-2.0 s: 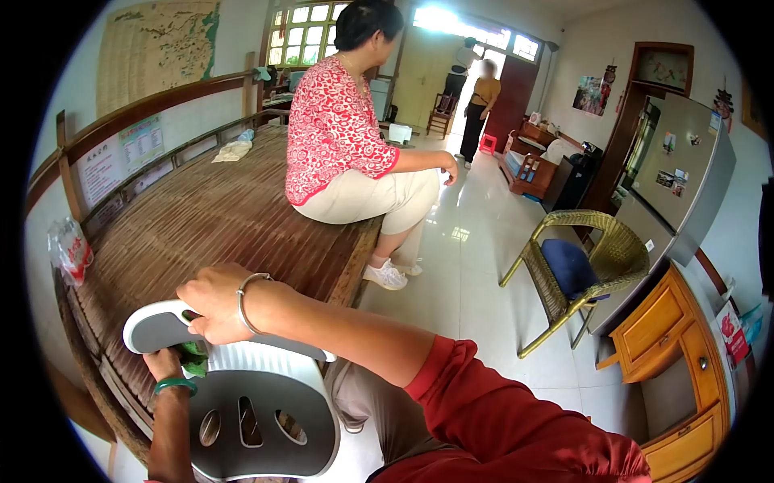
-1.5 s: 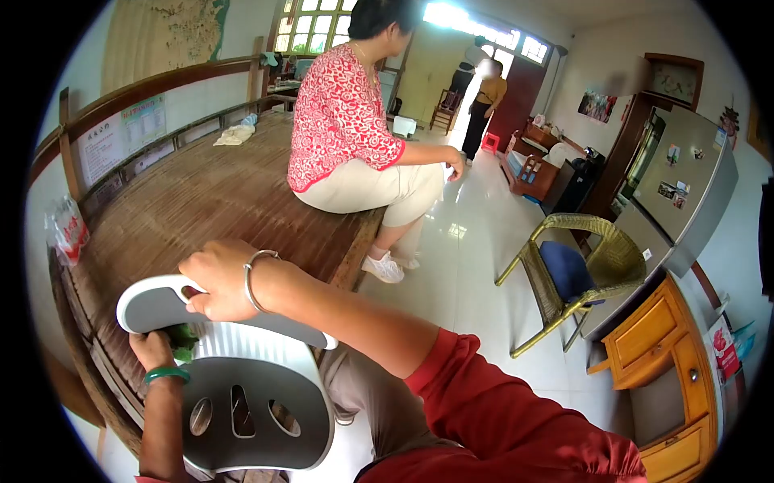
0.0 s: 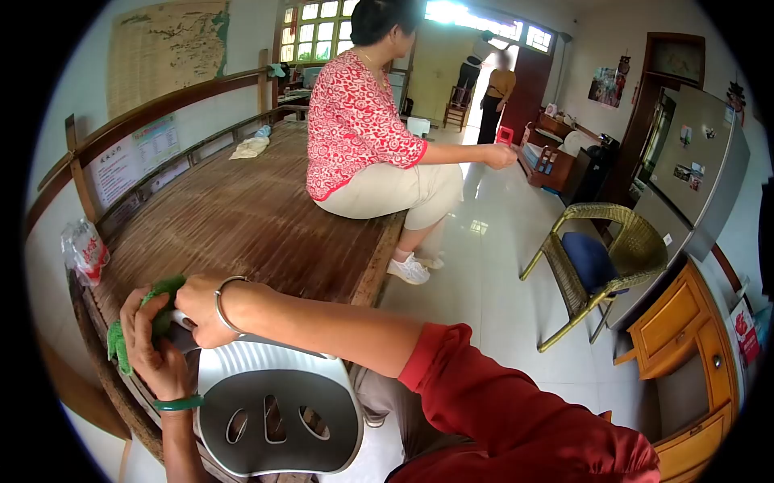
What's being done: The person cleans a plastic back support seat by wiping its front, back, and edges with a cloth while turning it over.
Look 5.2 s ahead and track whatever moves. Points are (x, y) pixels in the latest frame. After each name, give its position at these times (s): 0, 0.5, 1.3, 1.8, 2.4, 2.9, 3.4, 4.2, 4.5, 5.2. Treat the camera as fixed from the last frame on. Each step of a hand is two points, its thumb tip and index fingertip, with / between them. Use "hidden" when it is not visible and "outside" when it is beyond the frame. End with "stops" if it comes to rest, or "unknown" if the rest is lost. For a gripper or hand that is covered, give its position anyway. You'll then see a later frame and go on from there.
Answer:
gray and white plastic back support seat: (264, 368) (263, 370) (270, 371) (272, 369) (270, 372) (261, 377) (243, 384) (241, 384) (245, 386) (240, 398)
green cloth: (143, 316) (171, 312) (187, 309) (195, 302) (190, 306) (192, 307) (175, 296) (202, 334) (225, 332) (138, 346)
left hand: (158, 342)/(158, 300) (148, 311)/(147, 268) (175, 298)/(170, 294) (181, 271)/(178, 275) (172, 272)/(172, 289) (177, 275)/(174, 277) (158, 277)/(160, 287) (154, 312)/(174, 305) (180, 316)/(200, 307) (137, 293)/(148, 296)
right hand: (207, 327)/(209, 324) (207, 329)/(208, 322) (215, 327)/(216, 317) (220, 318)/(224, 313) (216, 320)/(222, 314) (207, 325)/(212, 317) (208, 320)/(218, 320) (211, 312)/(218, 317) (212, 311)/(219, 315) (215, 307)/(225, 311)

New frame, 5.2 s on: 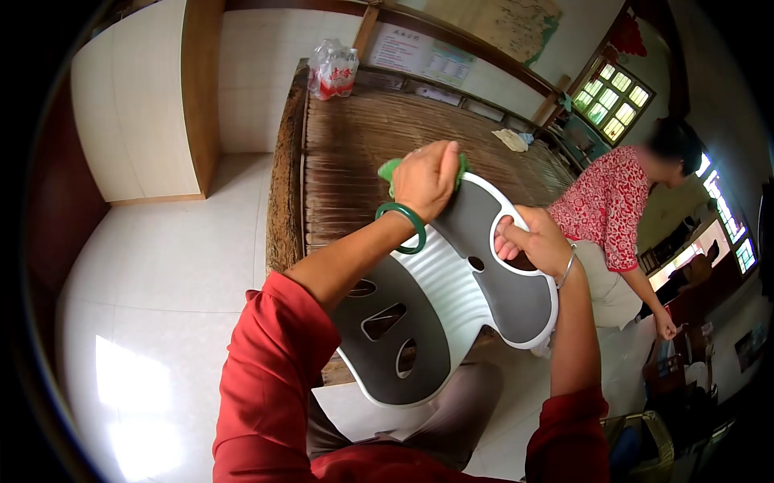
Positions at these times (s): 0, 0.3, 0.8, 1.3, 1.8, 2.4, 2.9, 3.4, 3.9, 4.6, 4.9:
gray and white plastic back support seat: (429, 287) (434, 295) (434, 291) (445, 280) (450, 288) (449, 302) (444, 299) (444, 309) (444, 283) (407, 284) (416, 289)
green cloth: (397, 171) (417, 164) (485, 174) (426, 172) (395, 232) (356, 250) (361, 243) (366, 233) (372, 222) (476, 161) (476, 207)
left hand: (456, 149)/(450, 158) (506, 181)/(492, 181) (486, 148)/(472, 164) (416, 134)/(434, 152) (400, 195)/(412, 200) (373, 217)/(374, 212) (400, 232)/(393, 233) (392, 251)/(387, 240) (366, 208)/(364, 201) (463, 143)/(463, 135) (475, 190)/(482, 191)
right hand: (500, 224)/(499, 233) (478, 223)/(475, 230) (479, 213)/(474, 224) (483, 211)/(480, 223) (481, 227)/(475, 227) (480, 235)/(471, 235) (499, 222)/(495, 231) (522, 247)/(517, 253) (526, 236)/(523, 241) (511, 166)/(506, 131) (472, 190)/(462, 164)

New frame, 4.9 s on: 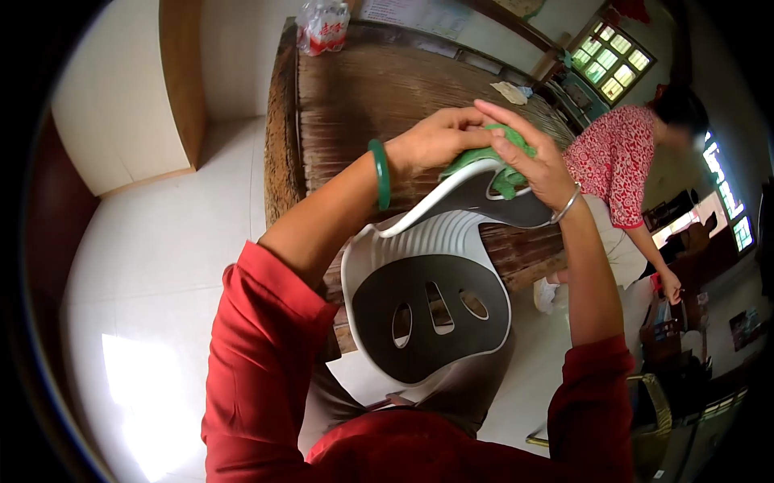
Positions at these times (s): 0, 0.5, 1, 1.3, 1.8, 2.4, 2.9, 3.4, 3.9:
gray and white plastic back support seat: (433, 248) (465, 230) (454, 238) (456, 244) (463, 245) (471, 246) (463, 238) (457, 231) (463, 242)
green cloth: (498, 157) (511, 121) (508, 109) (524, 157) (526, 163) (529, 188) (550, 179) (513, 177) (560, 206)
left hand: (497, 137)/(503, 140) (506, 162)/(485, 128) (451, 163)/(453, 147) (444, 166)/(449, 151) (477, 191)/(479, 174) (481, 179)/(479, 166) (480, 164)/(483, 138) (474, 167)/(480, 142) (475, 166)/(473, 144)
right hand: (497, 137)/(482, 109) (546, 107)/(538, 91) (529, 97)/(521, 80) (437, 123)/(450, 114) (521, 166)/(534, 168) (522, 141)/(512, 156) (543, 172)/(532, 143) (493, 152)/(492, 132) (550, 190)/(550, 187)

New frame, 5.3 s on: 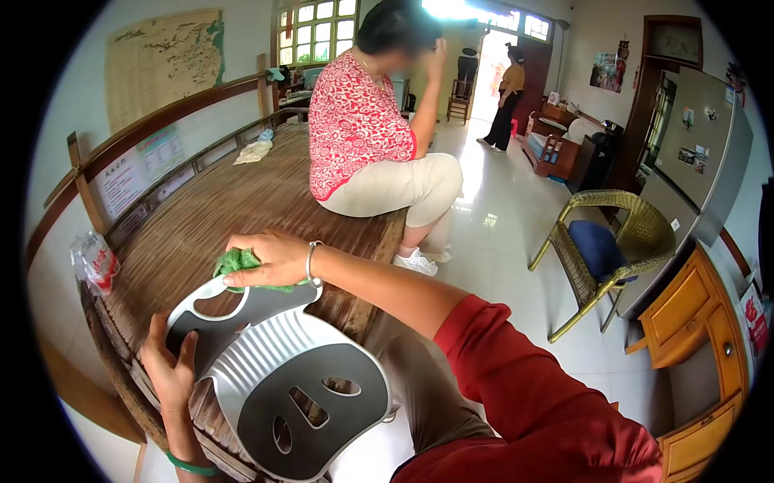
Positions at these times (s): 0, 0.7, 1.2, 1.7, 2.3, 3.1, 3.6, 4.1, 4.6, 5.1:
gray and white plastic back support seat: (276, 357) (281, 355) (279, 357) (277, 357) (275, 357) (261, 362) (255, 367) (253, 369) (261, 360) (269, 361)
green cloth: (242, 264) (243, 268) (258, 266) (252, 265) (255, 271) (261, 279) (268, 279) (283, 279) (298, 278) (310, 279)
right hand: (231, 285)/(235, 261) (240, 284)/(248, 263) (256, 252)/(242, 216) (249, 271)/(247, 259) (262, 267)/(240, 253) (255, 272)/(252, 272) (266, 268)/(261, 266) (276, 267)/(270, 265) (297, 262)/(286, 256) (312, 281)/(306, 254)

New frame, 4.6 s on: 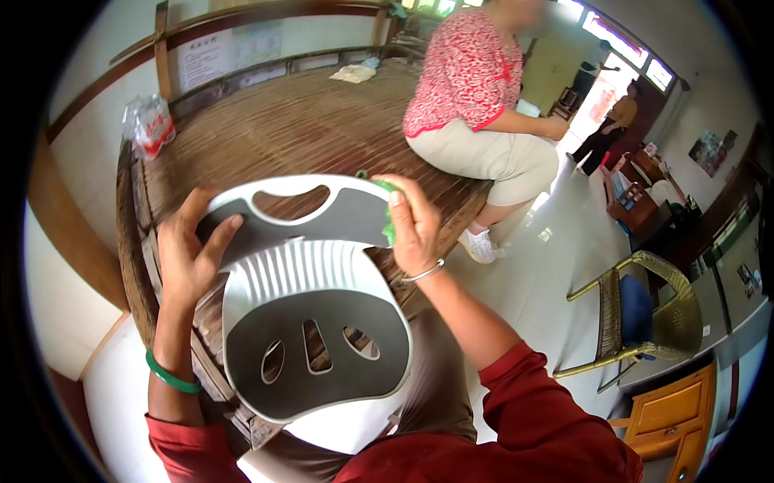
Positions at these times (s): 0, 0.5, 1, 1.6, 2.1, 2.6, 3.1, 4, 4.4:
gray and white plastic back support seat: (305, 283) (312, 286) (310, 283) (304, 289) (294, 287) (280, 283) (277, 288) (260, 286) (266, 292)
green cloth: (387, 208) (396, 215) (355, 247) (359, 252) (364, 259) (372, 296) (380, 354) (362, 318) (349, 378)
left hand: (234, 219)/(222, 202) (230, 218)/(218, 200) (223, 215)/(214, 200) (212, 210)/(202, 192) (203, 212)/(192, 195) (194, 211)/(180, 192) (210, 208)/(193, 193) (206, 206)/(187, 187) (220, 215)/(206, 197)
right hand: (395, 191)/(382, 179) (399, 218)/(402, 187) (352, 249)/(361, 229) (367, 280)/(366, 255) (372, 291)/(373, 284) (385, 326)/(389, 321) (395, 371)/(383, 362) (397, 314)/(373, 295) (371, 377)/(349, 367)

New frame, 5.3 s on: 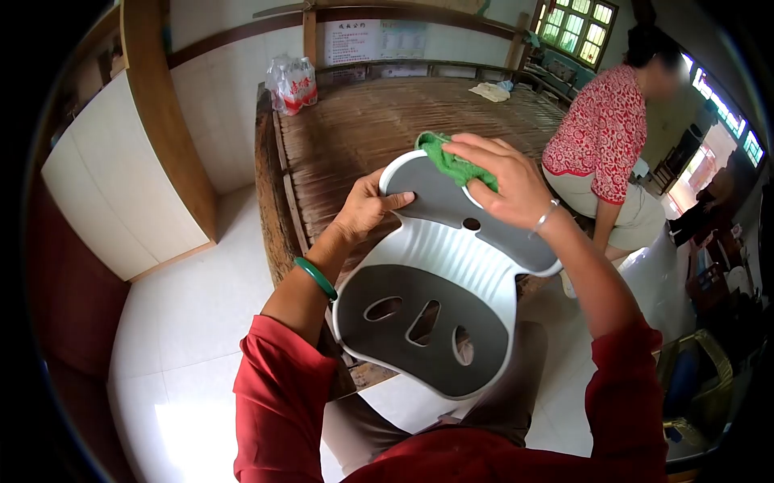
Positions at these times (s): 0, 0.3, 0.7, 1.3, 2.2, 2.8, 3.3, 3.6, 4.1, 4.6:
gray and white plastic back support seat: (445, 266) (444, 260) (466, 270) (475, 271) (488, 275) (485, 276) (475, 275) (475, 275) (496, 280) (520, 282)
green cloth: (453, 162) (419, 126) (401, 168) (414, 187) (437, 187) (459, 183) (518, 194) (528, 198) (531, 197) (534, 193)
left hand: (415, 196)/(418, 175) (416, 191)/(420, 176) (410, 198)/(418, 189) (414, 204)/(417, 194) (427, 211)/(427, 207) (424, 214)/(426, 210) (434, 212)/(437, 206) (432, 214)/(436, 209) (455, 212)/(453, 168) (499, 182)/(492, 170)
right hand: (476, 180)/(453, 152) (439, 134)/(431, 100) (415, 182)/(396, 158) (396, 180)/(395, 156) (415, 182)/(424, 164) (449, 172)/(465, 162) (516, 177)/(529, 176) (528, 183)/(547, 183) (531, 190)/(547, 184) (534, 196)/(545, 186)

